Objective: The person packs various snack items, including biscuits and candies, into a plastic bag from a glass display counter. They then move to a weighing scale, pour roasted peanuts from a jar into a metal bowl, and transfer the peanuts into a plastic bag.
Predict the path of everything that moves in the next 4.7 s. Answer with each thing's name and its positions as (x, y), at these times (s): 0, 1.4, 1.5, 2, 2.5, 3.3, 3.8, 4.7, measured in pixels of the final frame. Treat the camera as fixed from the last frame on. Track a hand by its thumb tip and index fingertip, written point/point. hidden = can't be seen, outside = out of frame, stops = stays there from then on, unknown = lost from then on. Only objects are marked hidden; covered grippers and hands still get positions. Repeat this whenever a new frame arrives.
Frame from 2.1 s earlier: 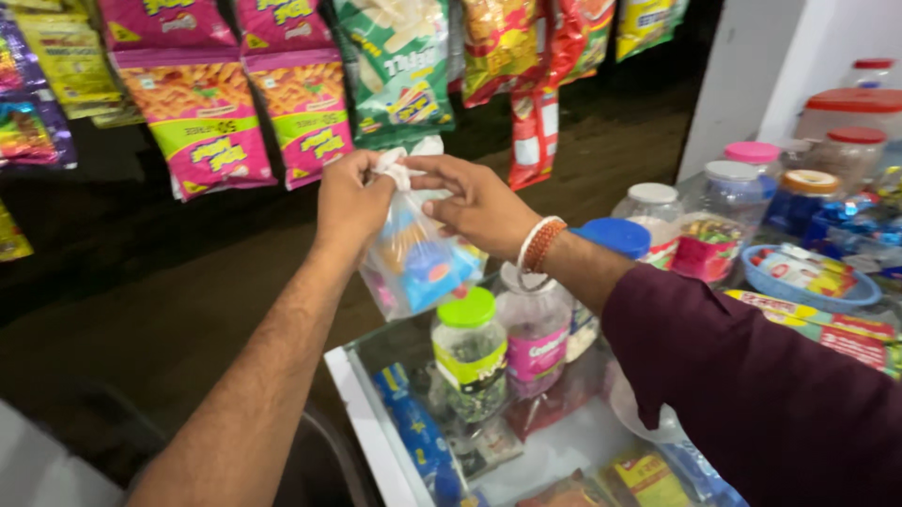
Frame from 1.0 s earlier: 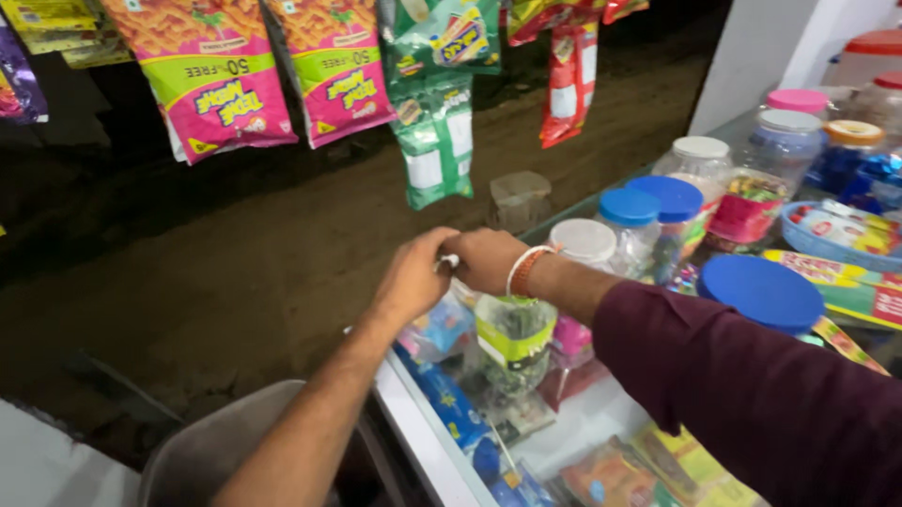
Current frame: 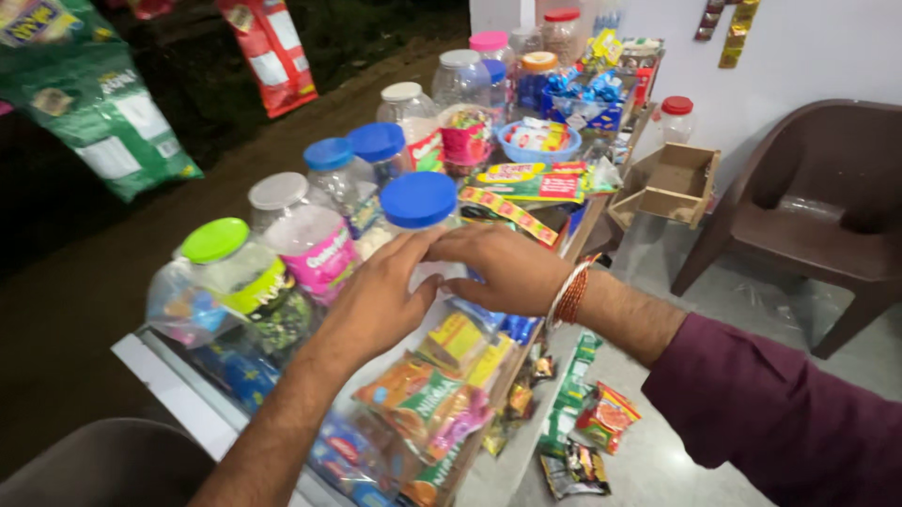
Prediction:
left hand: (436, 283)/(439, 227) (722, 205)/(734, 154) (759, 209)/(767, 157) (901, 191)/(900, 142) (864, 144)/(868, 101) (796, 109)/(780, 81) (769, 122)/(746, 99) (663, 158)/(637, 139)
right hand: (449, 290)/(425, 260) (741, 212)/(728, 179) (778, 213)/(763, 177) outside/(888, 162) (879, 147)/(863, 119) (802, 110)/(784, 91) (770, 125)/(751, 110) (665, 154)/(648, 146)

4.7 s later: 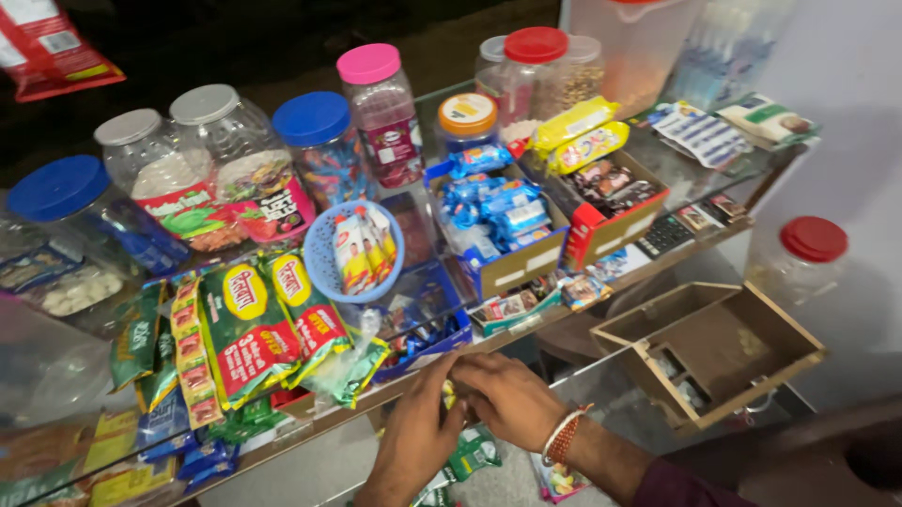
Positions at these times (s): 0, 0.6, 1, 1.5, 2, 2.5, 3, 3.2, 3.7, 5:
blue cardboard box of sachets: (420, 327) (420, 327) (421, 323) (425, 367) outside outside outside outside outside outside
left hand: (465, 405)/(452, 348) (436, 385)/(425, 342) (416, 379)/(418, 360) (433, 438)/(435, 421) outside outside outside outside outside outside
right hand: (474, 403)/(452, 372) (458, 380)/(434, 354) (451, 366)/(434, 360) (472, 416)/(453, 404) outside outside outside outside outside outside

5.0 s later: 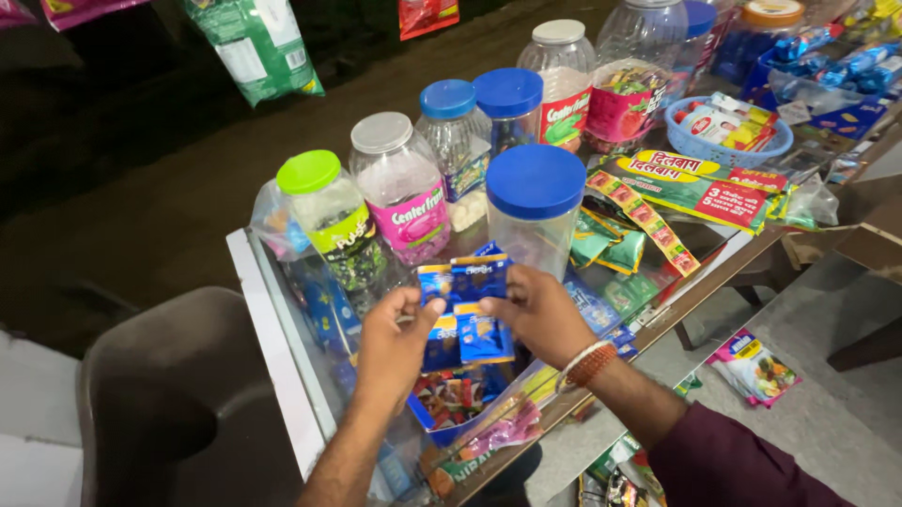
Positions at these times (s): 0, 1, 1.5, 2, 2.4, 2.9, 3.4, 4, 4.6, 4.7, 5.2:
bunch of blue sachets: (464, 310) (403, 308) (386, 314) (382, 317) (388, 317) (388, 323) (406, 306) (406, 297) (394, 297) (378, 295) (393, 295)
red and white sachets: hidden hidden hidden hidden hidden (448, 337) (449, 316) (434, 330) (431, 322) (420, 315) (436, 303)
red and white sachet strip: hidden hidden hidden hidden hidden (487, 346) (492, 331) (491, 318) (480, 302) (486, 302) (462, 340)
left hand: (441, 305)/(437, 305) (411, 305)/(421, 295) (392, 314)/(399, 281) (388, 318)/(399, 284) (392, 318)/(404, 285) (397, 315)/(409, 289) (434, 303)/(426, 281) (429, 311)/(432, 297) (430, 314)/(427, 295) (418, 308)/(414, 289) (417, 293)/(421, 283)
right hand: (485, 306)/(479, 282) (507, 286)/(504, 277) (466, 351)/(460, 328) (468, 347)/(463, 339) (447, 374)/(454, 358) (465, 337)/(473, 322) (481, 305)/(482, 302) (475, 294)/(467, 290) (483, 269)/(483, 266) (488, 270)/(489, 268) (445, 299)/(451, 297)

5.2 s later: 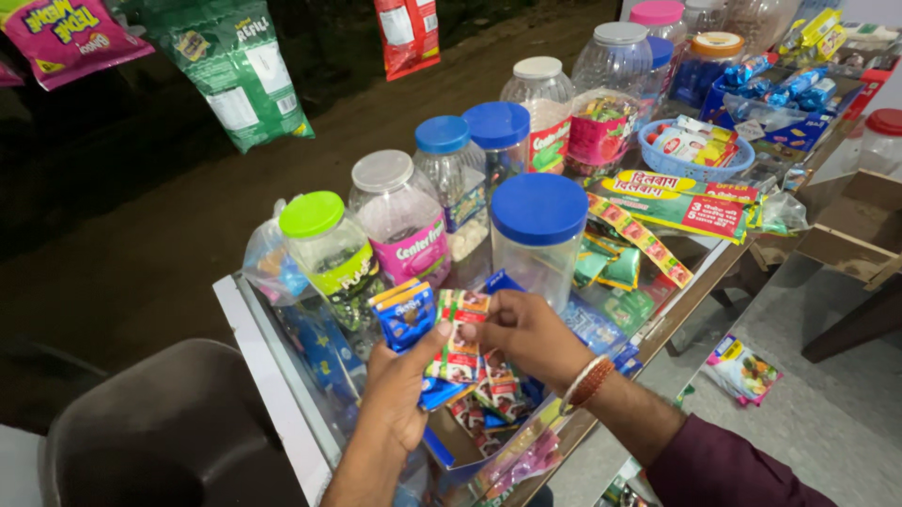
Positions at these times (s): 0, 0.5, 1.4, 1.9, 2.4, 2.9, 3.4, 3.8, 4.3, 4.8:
blue cardboard box of sachets: (489, 392) (489, 392) (489, 392) (489, 392) (489, 392) (489, 392) (497, 364) (505, 380) (600, 376) (715, 403)
bunch of blue sachets: (413, 331) (416, 308) (495, 168) (503, 133) (489, 137) (490, 126) stops
red and white sachets: (458, 335) (461, 311) (502, 131) (508, 111) (491, 121) (489, 111) stops
red and white sachet strip: (493, 400) (493, 400) (493, 400) (493, 400) (493, 400) (493, 400) (493, 400) (493, 400) (593, 396) (712, 419)
left hand: (441, 327)/(441, 316) (414, 296)/(441, 290) (483, 289)/(485, 260) (560, 249)/(564, 215) (542, 180)/(538, 155) (490, 218)/(494, 187) (454, 353)/(443, 320) (438, 370)/(439, 340) (495, 377)/(510, 345) (601, 398)/(601, 362)
right hand: (469, 331)/(473, 327) (470, 306)/(464, 295) (510, 141)/(511, 133) (519, 115)/(526, 119) (504, 110)/(526, 94) (523, 183)/(510, 161) (540, 348)/(530, 317) (571, 355)/(542, 336) (668, 384)/(626, 347) (799, 405)/(753, 359)

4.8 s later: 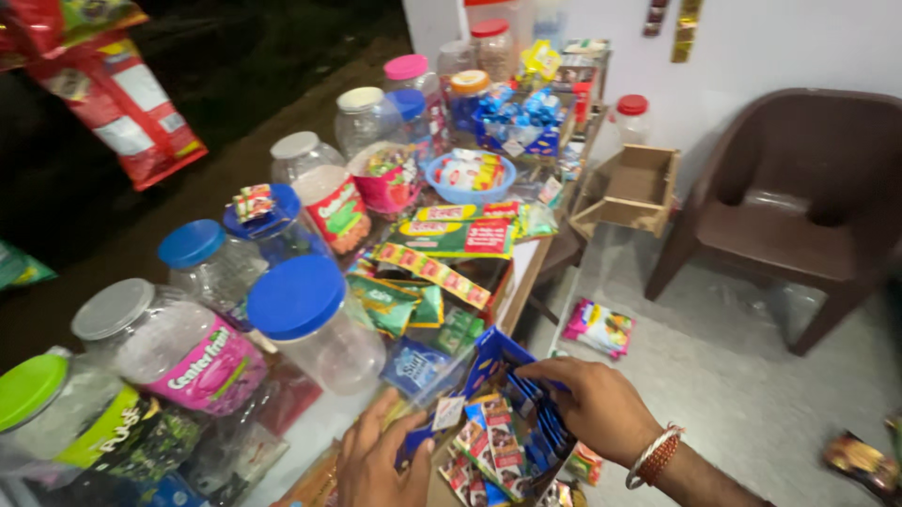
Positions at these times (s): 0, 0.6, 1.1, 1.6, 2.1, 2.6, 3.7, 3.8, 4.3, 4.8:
blue cardboard box of sachets: (490, 430) (600, 354) (677, 276) (645, 241) (564, 231) (534, 245) (527, 240) (529, 239) (534, 236) (537, 225)
red and white sachet strip: (486, 448) (612, 368) (698, 278) (658, 232) (572, 220) (537, 233) hidden hidden hidden hidden
left hand: (424, 450)/(416, 414) (570, 407)/(523, 336) (633, 298)/(616, 254) (624, 250)/(596, 227) (568, 239)/(537, 239) (535, 260)/(519, 270) (537, 264)/(514, 264) (542, 262)/(518, 259) (564, 259)/(526, 246) (599, 222)/(576, 203)
right hand: (561, 398)/(521, 370) (700, 351)/(679, 313) (764, 275)/(747, 248) (711, 237)/(700, 218) (603, 227)/(590, 213) (562, 241)/(557, 226) (559, 236)/(544, 222) (560, 236)/(544, 221) (566, 240)/(548, 216) (614, 204)/(602, 179)

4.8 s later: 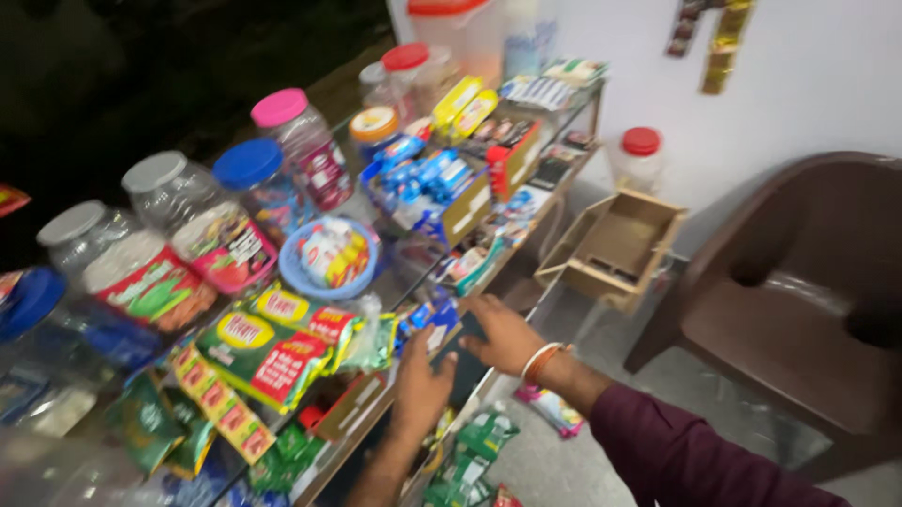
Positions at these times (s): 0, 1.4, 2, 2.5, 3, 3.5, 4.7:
small clear jar of roasted peanuts: (440, 73) (440, 73) (440, 73) (440, 73) (440, 73) (438, 79) (503, 109)
left hand: (453, 354)/(431, 324) (628, 242)/(609, 212) (590, 151)/(572, 129) (565, 127)/(549, 108) (546, 89)/(529, 67) (478, 66)/(466, 42) (529, 76)/(499, 55)
right hand: (463, 343)/(459, 304) (661, 226)/(647, 191) (605, 137)/(590, 115) (577, 101)/(565, 82) (539, 83)/(524, 67) (468, 79)/(449, 48) (540, 78)/(512, 52)

